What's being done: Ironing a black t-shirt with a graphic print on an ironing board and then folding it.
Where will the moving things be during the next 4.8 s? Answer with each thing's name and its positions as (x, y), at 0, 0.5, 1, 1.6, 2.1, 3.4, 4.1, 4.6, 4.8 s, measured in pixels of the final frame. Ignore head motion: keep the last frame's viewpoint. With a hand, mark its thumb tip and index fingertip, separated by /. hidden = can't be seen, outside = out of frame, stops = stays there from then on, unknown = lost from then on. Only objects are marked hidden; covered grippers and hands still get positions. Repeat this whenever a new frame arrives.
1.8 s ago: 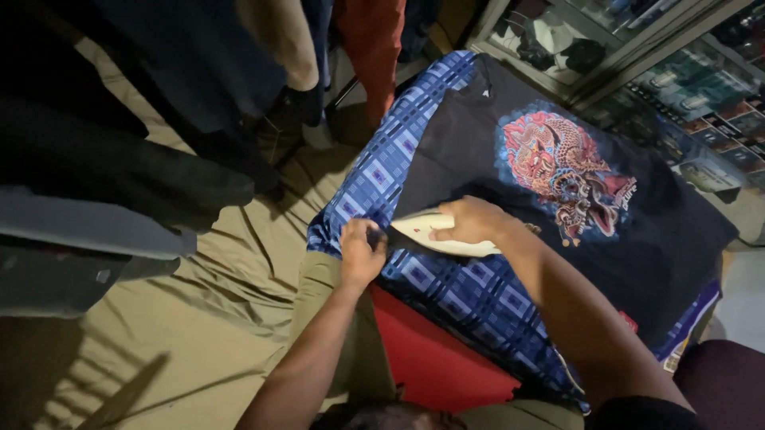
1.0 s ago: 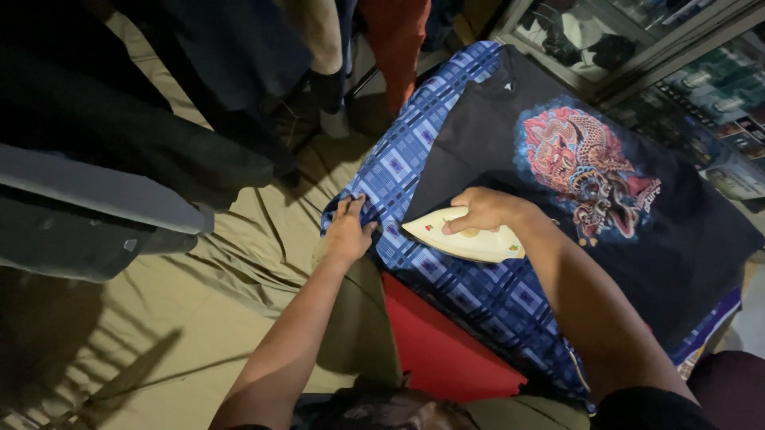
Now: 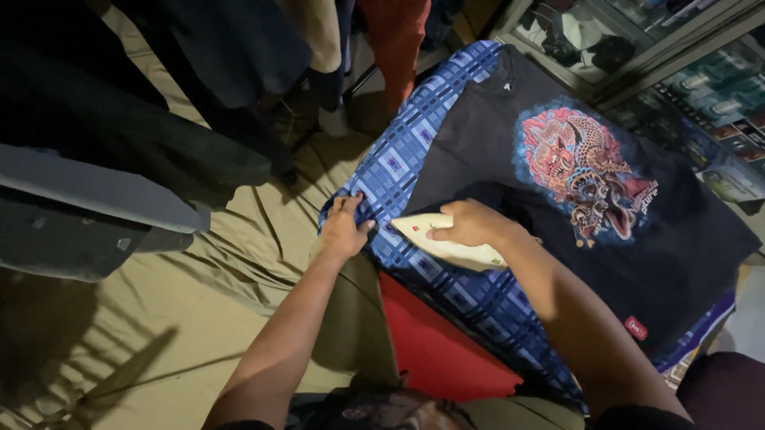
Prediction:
cream clothes iron: (452, 241) (453, 246) (507, 246) (459, 210) (454, 217) (464, 194) (457, 192) (457, 198) (461, 190)
left hand: (372, 223)/(360, 197) (366, 221)/(360, 196) (404, 224)/(392, 224) (402, 231)/(393, 233) (398, 232)/(391, 234) stops
right hand: (429, 240)/(448, 228) (434, 245)/(447, 230) (490, 244)/(508, 236) (444, 202)/(468, 193) (441, 219)/(458, 204) (446, 170)/(472, 172) (439, 171)/(460, 169) (437, 181)/(462, 178) (441, 166)/(465, 165)

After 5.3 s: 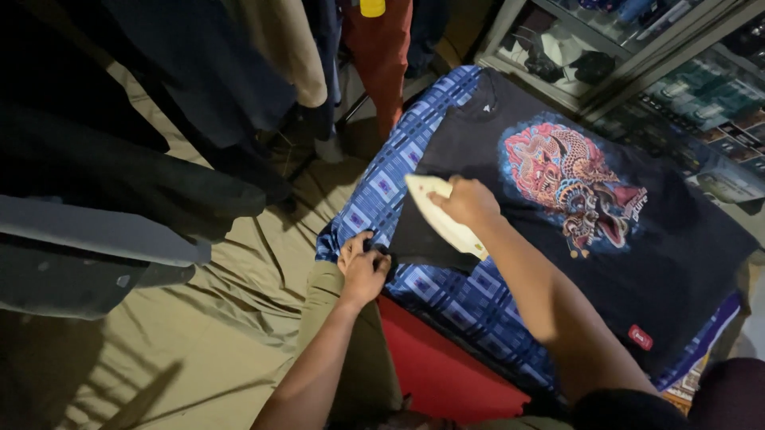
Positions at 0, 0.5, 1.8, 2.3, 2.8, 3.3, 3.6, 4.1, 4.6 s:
cream clothes iron: (447, 215) (448, 246) (512, 290) (470, 229) (465, 204) (458, 198) (453, 196) (442, 236) (448, 211)
right hand: (427, 200)/(450, 195) (434, 249)/(444, 232) (494, 281)/(514, 279) (456, 198)/(478, 202) (459, 170)/(474, 181) (448, 163)/(461, 177) (442, 162)/(460, 174) (422, 229)/(436, 221) (430, 184)/(452, 186)

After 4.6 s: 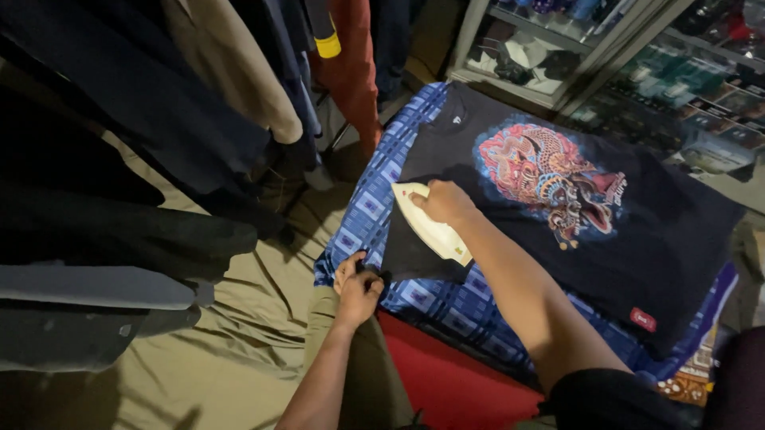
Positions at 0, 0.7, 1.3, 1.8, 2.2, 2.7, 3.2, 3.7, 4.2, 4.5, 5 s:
cream clothes iron: (432, 222) (442, 240) (443, 267) (451, 286) (456, 264) (444, 279) (462, 297) (441, 233) (500, 286) (609, 298) (551, 250)
left hand: (379, 285)/(380, 285) (379, 282)/(378, 286) (379, 280)/(378, 286) (376, 280)/(377, 290) (362, 275)/(365, 280) (352, 264)/(362, 273) (377, 271)/(371, 275) (387, 273)/(376, 281) (383, 274)/(372, 279) (365, 255)/(356, 258) (472, 267)/(465, 251)
right hand: (410, 199)/(432, 199) (423, 224)/(446, 218) (422, 264)/(441, 257) (432, 283)/(448, 276) (438, 251)/(454, 246) (422, 270)/(436, 262) (443, 290)/(459, 280) (421, 211)/(441, 213) (479, 264)/(497, 269) (603, 289)/(616, 284) (534, 242)/(547, 235)

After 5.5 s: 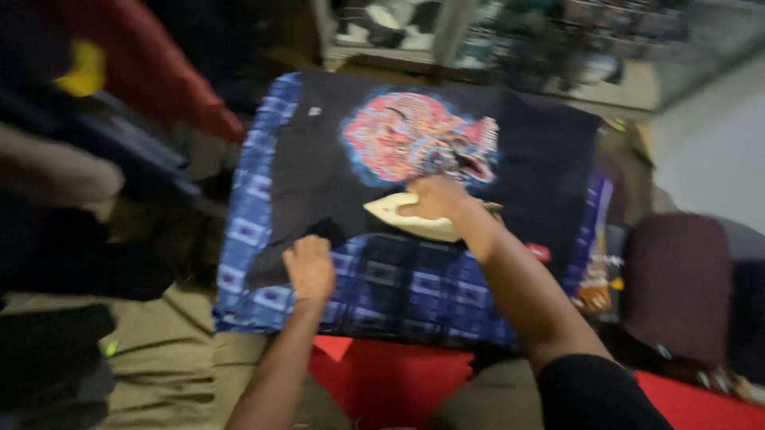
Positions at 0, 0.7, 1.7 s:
cream clothes iron: (418, 216) (574, 315) outside
left hand: (324, 250)/(326, 250) (325, 251)/(322, 251) (274, 278)/(273, 256)
right hand: (397, 214)/(416, 202) (562, 314)/(570, 302) outside

